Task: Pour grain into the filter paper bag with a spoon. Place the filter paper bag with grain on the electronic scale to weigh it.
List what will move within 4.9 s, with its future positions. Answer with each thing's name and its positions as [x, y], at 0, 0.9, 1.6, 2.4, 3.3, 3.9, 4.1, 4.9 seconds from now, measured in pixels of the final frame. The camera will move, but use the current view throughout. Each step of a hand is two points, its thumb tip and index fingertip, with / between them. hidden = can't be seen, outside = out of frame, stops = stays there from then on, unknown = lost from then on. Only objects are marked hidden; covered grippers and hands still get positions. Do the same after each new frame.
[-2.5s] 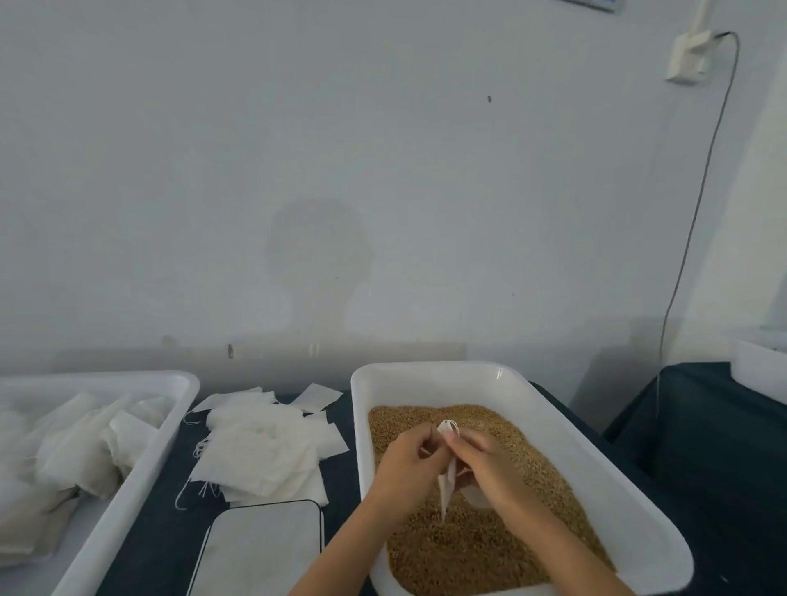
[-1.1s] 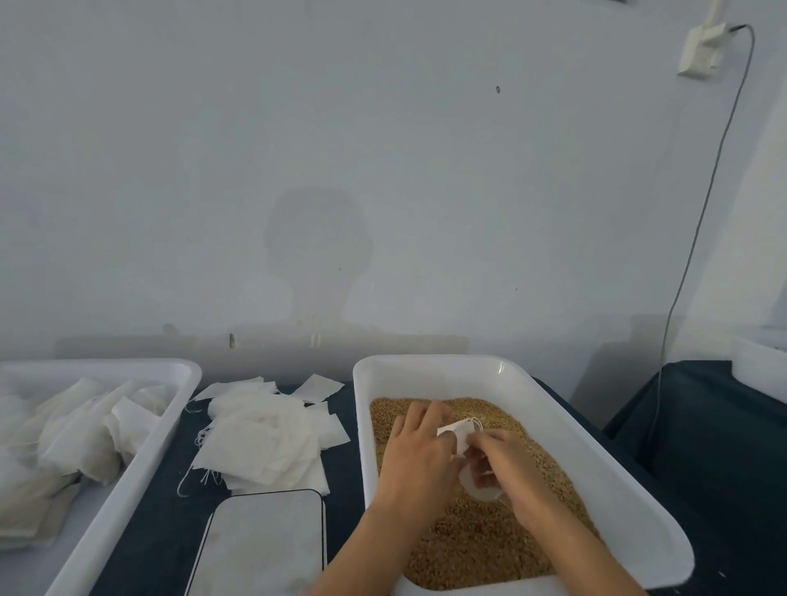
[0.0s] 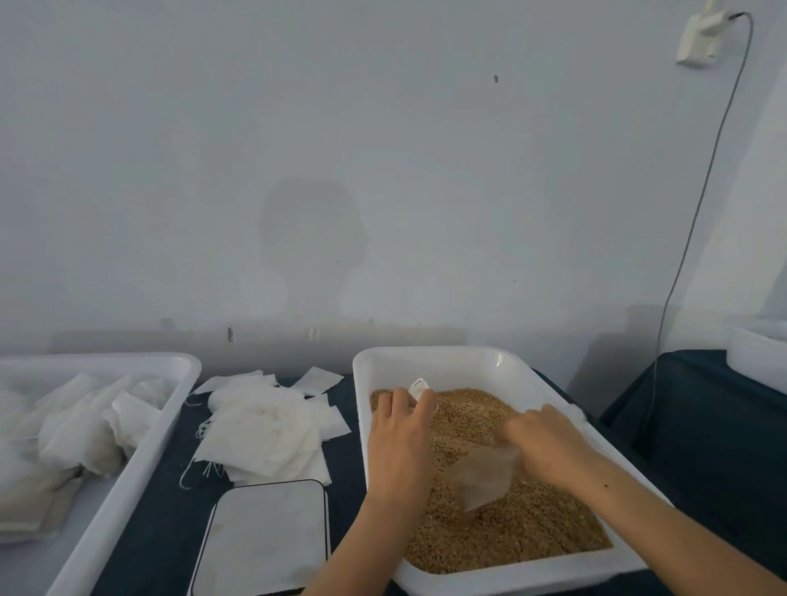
clear plastic scoop: [504, 465] [531, 430] [517, 407] [506, 447] [437, 503] stops
white filter paper bag: [419, 393] [452, 429] [444, 453] [424, 431] [287, 463] [273, 500] stops
left hand: [409, 449]/[431, 417] [449, 443]/[448, 437] [457, 441]/[450, 434] [418, 400]/[416, 407] [274, 449]/[261, 455] [242, 478]/[226, 471] [195, 486]/[186, 480] [209, 478]/[209, 474]
right hand: [510, 449]/[512, 458] [549, 439]/[551, 429] [534, 400]/[530, 389] [514, 458]/[518, 454] [291, 441]/[297, 457] [297, 473]/[298, 457] [320, 467]/[323, 445] [314, 460]/[316, 445]

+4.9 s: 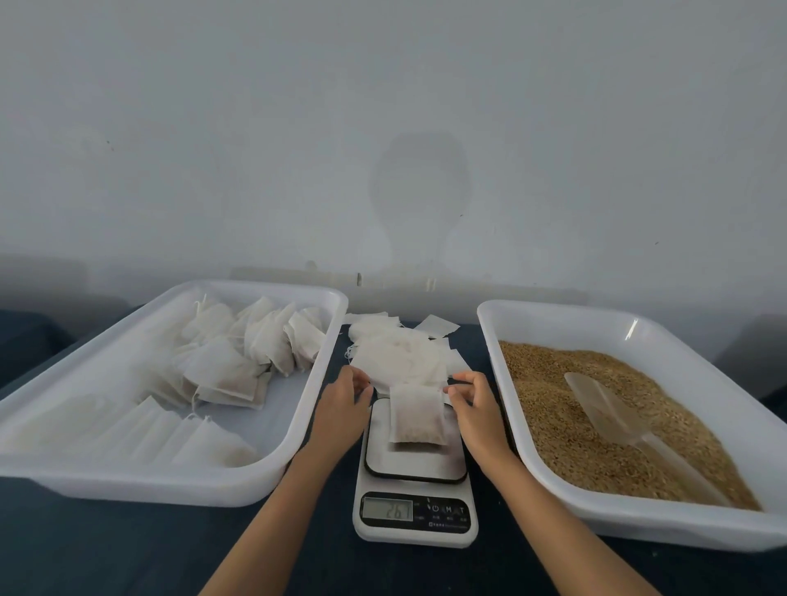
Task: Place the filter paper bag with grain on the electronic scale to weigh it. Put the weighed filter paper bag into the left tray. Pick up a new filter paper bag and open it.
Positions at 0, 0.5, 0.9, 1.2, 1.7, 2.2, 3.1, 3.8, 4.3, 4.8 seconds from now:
white filter paper bag: [417, 415] [415, 407] [309, 343] [238, 411] [225, 428] [209, 434] [220, 429] stops
white filter paper bag: hidden hidden hidden hidden hidden hidden hidden hidden [402, 330] [563, 376]
left hand: [367, 386]/[367, 383] [414, 383]/[398, 355] [304, 313]/[302, 311] [237, 399]/[236, 375] [229, 451]/[227, 438] [195, 430]/[188, 415] [271, 337]/[262, 331] [292, 358]/[286, 360] [307, 320]/[309, 310] [553, 318]/[542, 340]
right hand: [451, 388]/[452, 376] [422, 379]/[429, 357] [323, 308]/[326, 290] [266, 369]/[245, 385] [252, 449]/[247, 459] [247, 444]/[197, 470] [366, 353]/[367, 341] [376, 363]/[376, 358] [419, 303]/[415, 316] [555, 348]/[535, 351]

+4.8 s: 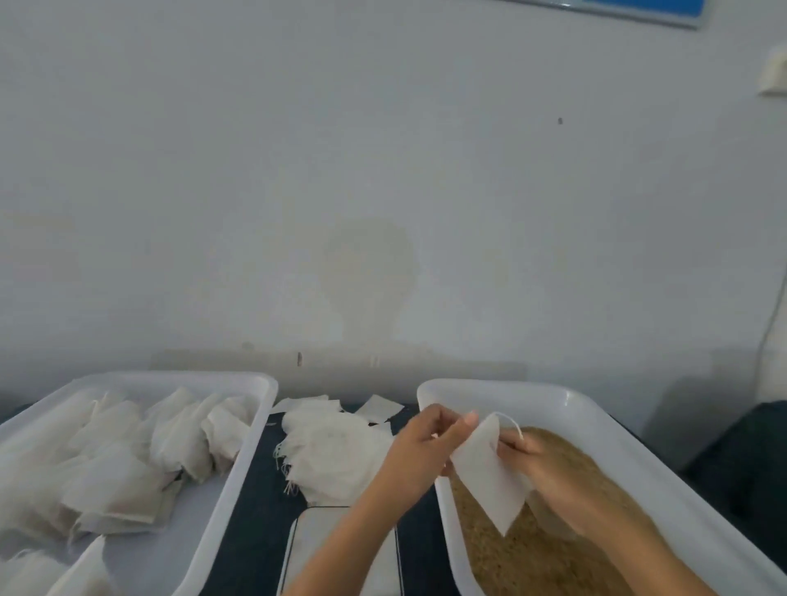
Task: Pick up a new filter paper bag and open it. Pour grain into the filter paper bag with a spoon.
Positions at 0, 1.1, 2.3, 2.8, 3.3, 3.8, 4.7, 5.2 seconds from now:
clear plastic scoop: [556, 521] [556, 521] [556, 521] [556, 521] [556, 521] [572, 518] [567, 563] [631, 505]
white filter paper bag: [492, 474] [515, 495] [507, 508] [507, 476] [526, 497] [501, 529] [487, 440] [508, 474]
left hand: [476, 413]/[469, 435] [514, 454]/[520, 481] [519, 463]/[528, 493] [498, 455]/[504, 482] [520, 476]/[522, 485] [497, 462]/[506, 456] [477, 472]/[507, 435] [506, 475]/[511, 470]
right hand: [485, 441]/[465, 447] [515, 449]/[513, 473] [510, 456]/[501, 477] [518, 454]/[514, 471] [530, 465]/[539, 486] [561, 523]/[582, 495] [576, 550]/[562, 550] [655, 521]/[661, 507]

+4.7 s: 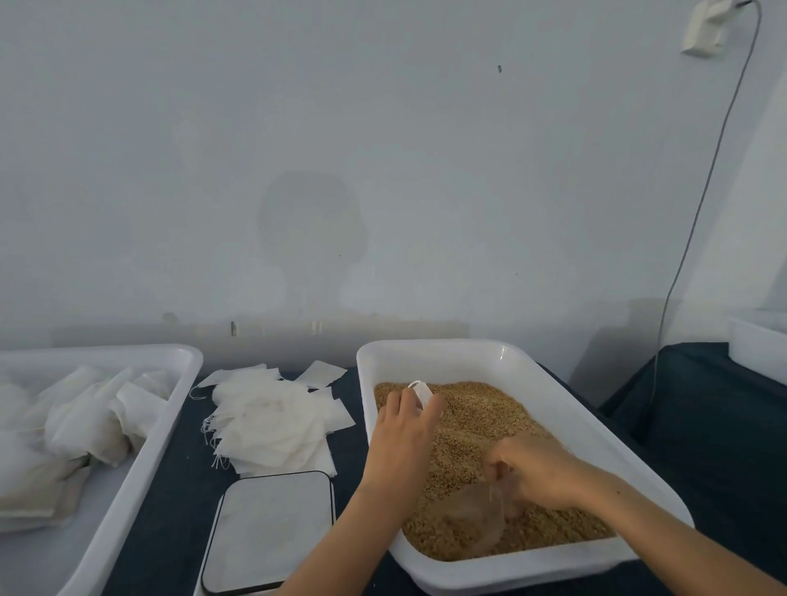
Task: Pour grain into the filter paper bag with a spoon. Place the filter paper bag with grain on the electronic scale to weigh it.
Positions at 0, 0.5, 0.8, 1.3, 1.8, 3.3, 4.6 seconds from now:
clear plastic scoop: [492, 501] [549, 444] [541, 430] [525, 408] [525, 421] [482, 463] [482, 463]
white filter paper bag: [421, 396] [442, 427] [454, 443] [447, 454] [439, 453] [277, 465] [275, 493]
left hand: [410, 427]/[440, 390] [439, 427]/[445, 423] [460, 440]/[465, 436] [459, 441]/[461, 435] [446, 419]/[449, 420] [250, 426]/[256, 429] [196, 477]/[205, 469]
right hand: [501, 489]/[488, 491] [569, 456]/[575, 443] [555, 441]/[560, 427] [554, 389]/[545, 388] [547, 425]/[554, 414] [294, 429]/[303, 456] [340, 459]/[333, 449]

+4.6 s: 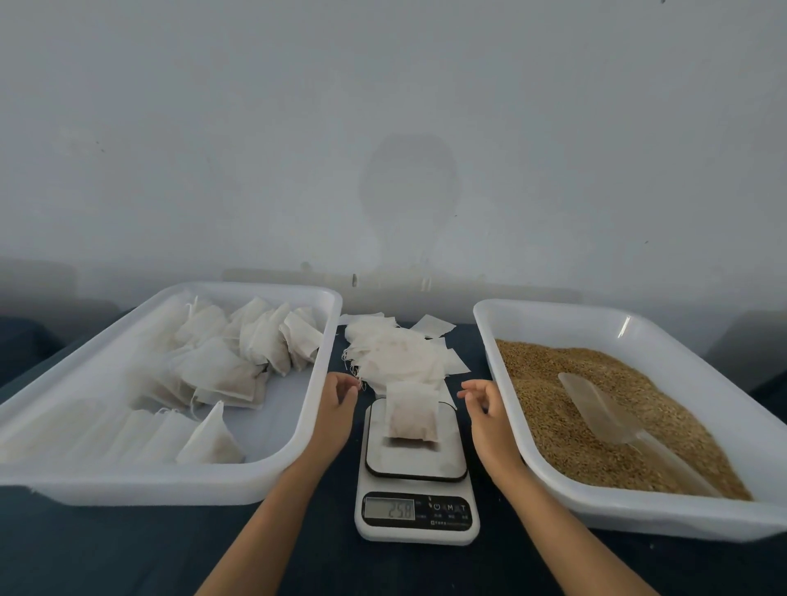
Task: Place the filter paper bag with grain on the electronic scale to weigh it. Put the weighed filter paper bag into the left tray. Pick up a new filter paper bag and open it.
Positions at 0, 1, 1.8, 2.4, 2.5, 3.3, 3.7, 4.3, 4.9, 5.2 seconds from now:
white filter paper bag: [412, 413] [338, 334] [220, 434] [223, 433] [223, 433] [227, 433] [227, 433] hidden hidden hidden
white filter paper bag: hidden hidden hidden hidden hidden [523, 315] [590, 371] [580, 378] [583, 385] [581, 375]
left hand: [350, 390]/[357, 385] [321, 312]/[318, 324] [214, 451]/[202, 422] [283, 343]/[273, 349] [282, 348]/[276, 352] [476, 316]/[471, 317] [576, 356]/[580, 366] [584, 347]/[588, 375] [582, 358]/[584, 377] [559, 372]/[573, 364]
right hand: [468, 394]/[461, 386] [328, 312]/[329, 300] [252, 453]/[250, 455] [376, 363]/[383, 341] [384, 380]/[391, 353] [545, 284]/[537, 293] [609, 361]/[603, 360] [583, 353]/[564, 375] [574, 356]/[560, 383] [588, 371]/[598, 392]

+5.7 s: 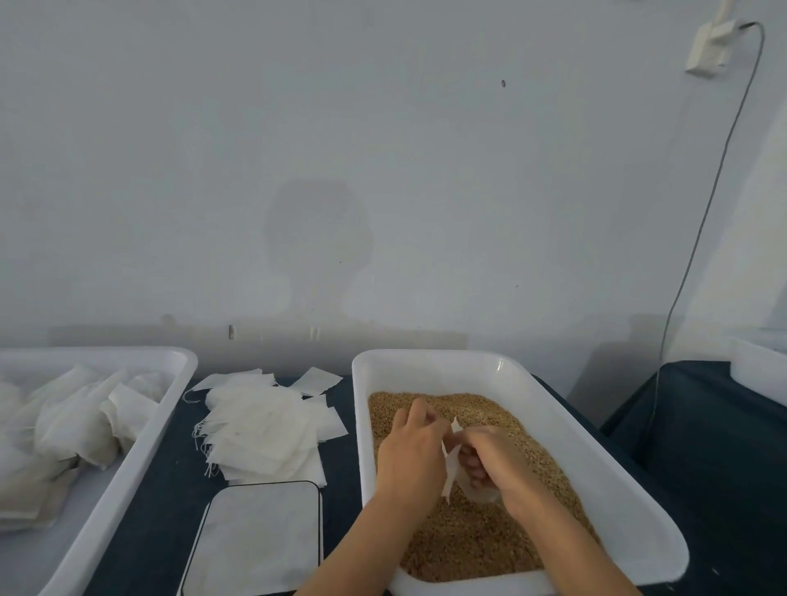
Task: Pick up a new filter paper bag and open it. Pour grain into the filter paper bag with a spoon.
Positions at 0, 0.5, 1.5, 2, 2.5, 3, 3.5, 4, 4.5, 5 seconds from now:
clear plastic scoop: [482, 492] [485, 477] [480, 476] [535, 430] [527, 415] [526, 393] [500, 481] [526, 456] [515, 413] [509, 479]
white filter paper bag: [451, 462] [440, 426] [421, 408] [449, 453] [451, 465] [445, 462] [424, 432] [427, 445] [439, 478] [437, 441]
left hand: [440, 429]/[450, 423] [443, 429]/[444, 419] [428, 467]/[436, 435] [444, 443]/[455, 445] [458, 450]/[454, 452] [443, 432]/[443, 439] [406, 406]/[409, 415] [429, 424]/[433, 435] [447, 443]/[444, 448] [420, 409]/[425, 419]
right hand: [453, 443]/[461, 454] [468, 469]/[498, 451] [503, 465]/[477, 451] [558, 449]/[551, 419] [559, 392]/[530, 383] [577, 384]/[518, 361] [518, 452]/[497, 454] [547, 468]/[533, 441] [542, 394]/[520, 379] [524, 477]/[515, 443]

